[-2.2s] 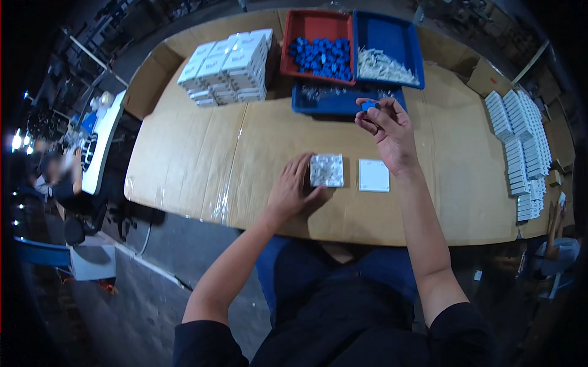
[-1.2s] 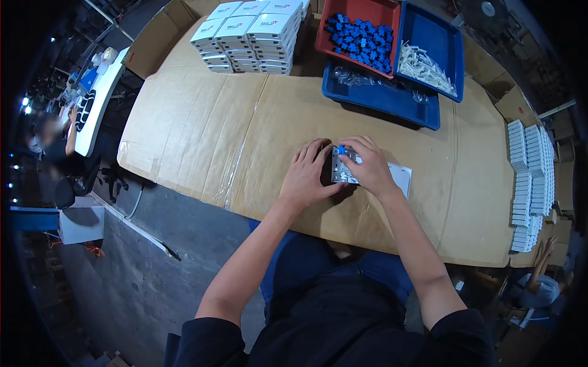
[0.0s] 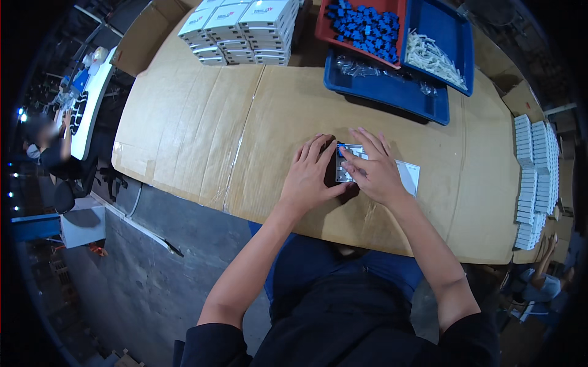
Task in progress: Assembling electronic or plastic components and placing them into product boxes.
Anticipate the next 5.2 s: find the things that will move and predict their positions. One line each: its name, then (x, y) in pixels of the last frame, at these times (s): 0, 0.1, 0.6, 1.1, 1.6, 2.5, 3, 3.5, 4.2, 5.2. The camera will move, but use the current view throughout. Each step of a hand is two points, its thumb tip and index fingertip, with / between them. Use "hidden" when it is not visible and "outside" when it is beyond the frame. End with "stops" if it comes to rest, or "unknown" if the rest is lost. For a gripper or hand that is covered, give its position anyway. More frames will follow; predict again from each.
small blue connector: (341, 148) (346, 142) (353, 138) (351, 135) (366, 156) (403, 216) (415, 216) (418, 224) (418, 223) (413, 233)
white plastic box base: (351, 163) (352, 159) (354, 156) (352, 154) (357, 169) (389, 201) (402, 202) (404, 210) (405, 212) (399, 217)
white square box lid: (406, 177) (406, 177) (405, 188) (407, 186) (415, 185) (435, 183) (429, 191) (417, 203) (409, 198) (407, 209)
left hand: (345, 183)/(335, 140) (344, 183)/(333, 140) (353, 185)/(334, 134) (355, 176)/(333, 139) (356, 185)/(331, 140) (363, 171)/(404, 177) (376, 174)/(412, 180) (384, 180)/(416, 183) (387, 179)/(416, 187) (383, 185)/(410, 192)
right hand: (350, 165)/(348, 149) (364, 171)/(362, 148) (410, 194)/(411, 188) (407, 189)/(418, 169) (408, 205)/(413, 174) (457, 181)/(420, 150) (440, 200)/(408, 169) (421, 210)/(403, 182) (411, 201)/(395, 186) (409, 214)/(398, 190)

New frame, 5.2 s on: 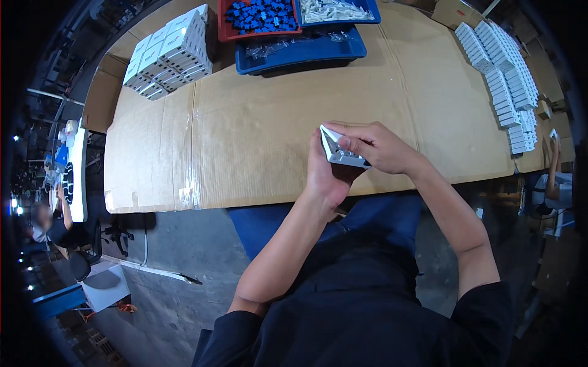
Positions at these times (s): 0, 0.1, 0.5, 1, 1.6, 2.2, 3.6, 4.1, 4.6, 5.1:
white plastic box base: (342, 153) (341, 154) (331, 159) (332, 157) (337, 157) (337, 165) (326, 160) (323, 161) (325, 160) (328, 154)
white square box lid: (339, 139) (338, 139) (334, 147) (339, 153) (345, 161) (341, 172) (327, 169) (324, 169) (327, 169) (328, 164)
left hand: (314, 130)/(346, 127) (315, 131)/(344, 129) (307, 132)/(337, 132) (310, 128)/(338, 127) (349, 173)/(344, 132) (345, 183)/(351, 139) (317, 179)/(309, 158) (315, 178)/(308, 159) (317, 178)/(309, 159) (322, 170)/(311, 150)
right hand: (340, 142)/(328, 129) (342, 144)/(327, 129) (339, 161)/(324, 131) (343, 165)/(327, 130) (347, 179)/(345, 136) (356, 157)/(346, 151) (335, 177)/(333, 152) (332, 177)/(331, 152) (334, 176)/(333, 152) (337, 164)/(336, 144)

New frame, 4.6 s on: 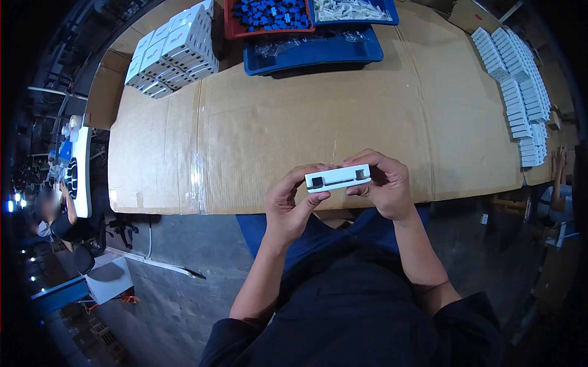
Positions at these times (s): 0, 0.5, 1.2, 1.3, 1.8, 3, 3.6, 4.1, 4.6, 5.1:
white plastic box base: (338, 176) (341, 169) (337, 175) (347, 173) (333, 156) (488, 142) (511, 102) (520, 80) (522, 86) hidden
white square box lid: (339, 185) (341, 180) (339, 181) (348, 178) hidden (487, 139) (511, 99) (520, 78) hidden hidden
left hand: (328, 194)/(322, 174) (334, 186)/(324, 164) (336, 191)/(333, 172) (311, 174)/(330, 163) (328, 178)/(316, 159) (384, 180)/(387, 165) (382, 179)/(388, 168) (382, 187)/(389, 175) (390, 190)/(396, 178) (395, 185)/(398, 176)
right hand: (347, 192)/(347, 168) (350, 181)/(350, 159) (352, 184)/(353, 165) (359, 182)/(358, 162) (352, 178)/(366, 132) (478, 143)/(498, 139) (498, 102)/(518, 108) (512, 76)/(529, 84) (511, 81)/(522, 83) (439, 120)/(439, 105)

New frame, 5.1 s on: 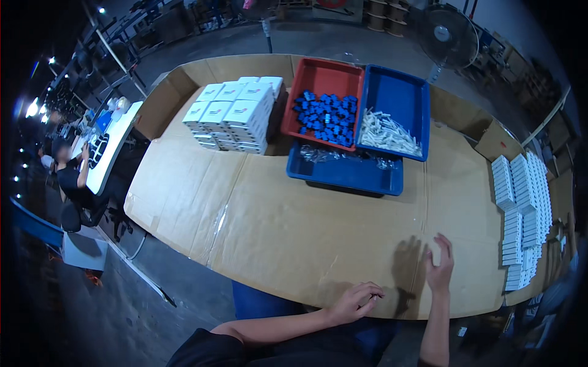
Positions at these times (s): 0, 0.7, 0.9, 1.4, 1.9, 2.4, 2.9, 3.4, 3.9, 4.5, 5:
white plastic box with logo cover: hidden hidden hidden (280, 78) (254, 63) (263, 69) (412, 177) (383, 293) (357, 279) (347, 272) (340, 272)
left hand: (375, 300)/(380, 293) (258, 242)/(260, 229) (258, 243)/(258, 228) (260, 245)/(259, 228) (262, 244)/(260, 228) (255, 242)/(252, 226) (258, 239)/(257, 223) (373, 295)/(379, 255) (348, 272)/(360, 268) (343, 263)/(353, 263) (334, 264)/(345, 259)
right hand: (433, 252)/(437, 239) (295, 93)/(296, 89) (263, 74)/(269, 73) (260, 84)/(271, 82) (253, 66)/(256, 61) (271, 73)/(269, 49) (467, 156)/(430, 118) (434, 265)/(404, 230) (346, 306)/(367, 265) (348, 297)/(355, 256) (344, 295)/(347, 258)

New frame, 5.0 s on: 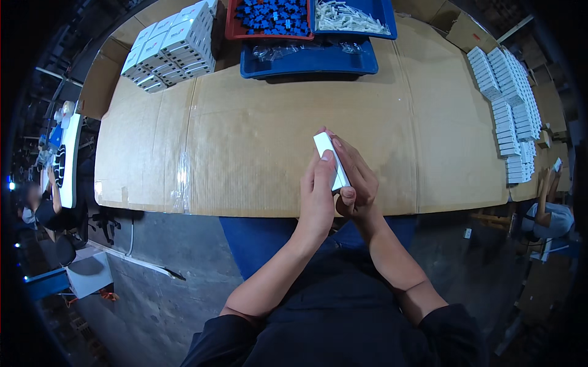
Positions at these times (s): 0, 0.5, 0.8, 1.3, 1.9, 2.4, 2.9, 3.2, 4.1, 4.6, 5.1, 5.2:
white plastic box with logo cover: (332, 161) (327, 165) (326, 167) (328, 163) (323, 157) (330, 158) (327, 169) (330, 182) (332, 174) (333, 183) stops
left hand: (321, 153)/(333, 150) (317, 156)/(324, 143) (316, 159)/(324, 146) (322, 156)/(319, 136) (326, 160)/(311, 125) (338, 171)/(307, 127) (345, 193)/(306, 130) (349, 224)/(312, 140) (339, 204)/(316, 142) (303, 161)/(335, 158) (310, 163)/(342, 163) (312, 163)/(341, 162)
right hand: (346, 185)/(335, 139) (342, 188)/(330, 143) (342, 190)/(329, 146) (355, 186)/(334, 142) (335, 182)/(332, 151) (364, 170)/(342, 148) (330, 179)/(334, 147) (328, 183)/(331, 150) (350, 175)/(330, 156) (326, 215)/(328, 159) (329, 219)/(332, 162) (336, 217)/(335, 159)

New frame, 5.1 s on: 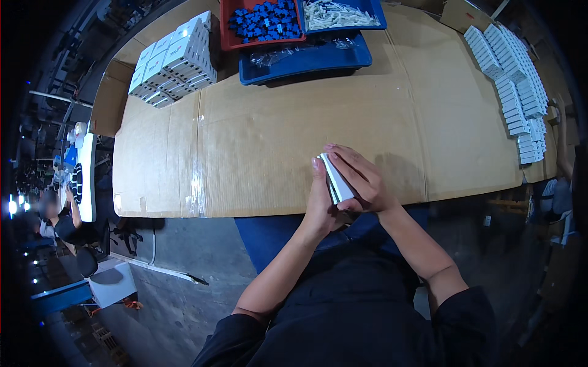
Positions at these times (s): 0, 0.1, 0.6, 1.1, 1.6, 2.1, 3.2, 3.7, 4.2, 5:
white plastic box with logo cover: (335, 180) (335, 178) (315, 159) (316, 157) (312, 160) (310, 166) (320, 162) (320, 164) (322, 164) (319, 173)
left hand: (312, 158)/(346, 156) (313, 158)/(345, 156) (300, 153)/(307, 135) (306, 151)/(325, 151) (301, 153)/(323, 161) (297, 159)/(319, 165) (309, 156)/(311, 132) (310, 178)/(309, 133) (312, 178)/(314, 135) (306, 182)/(308, 136)
right hand: (333, 211)/(332, 155) (339, 208)/(335, 152) (341, 177)/(332, 142) (332, 176)/(330, 152) (330, 176)/(325, 157) (329, 179)/(323, 159) (326, 186)/(330, 149) (327, 193)/(331, 154) (330, 191)/(333, 154) (346, 175)/(335, 151)

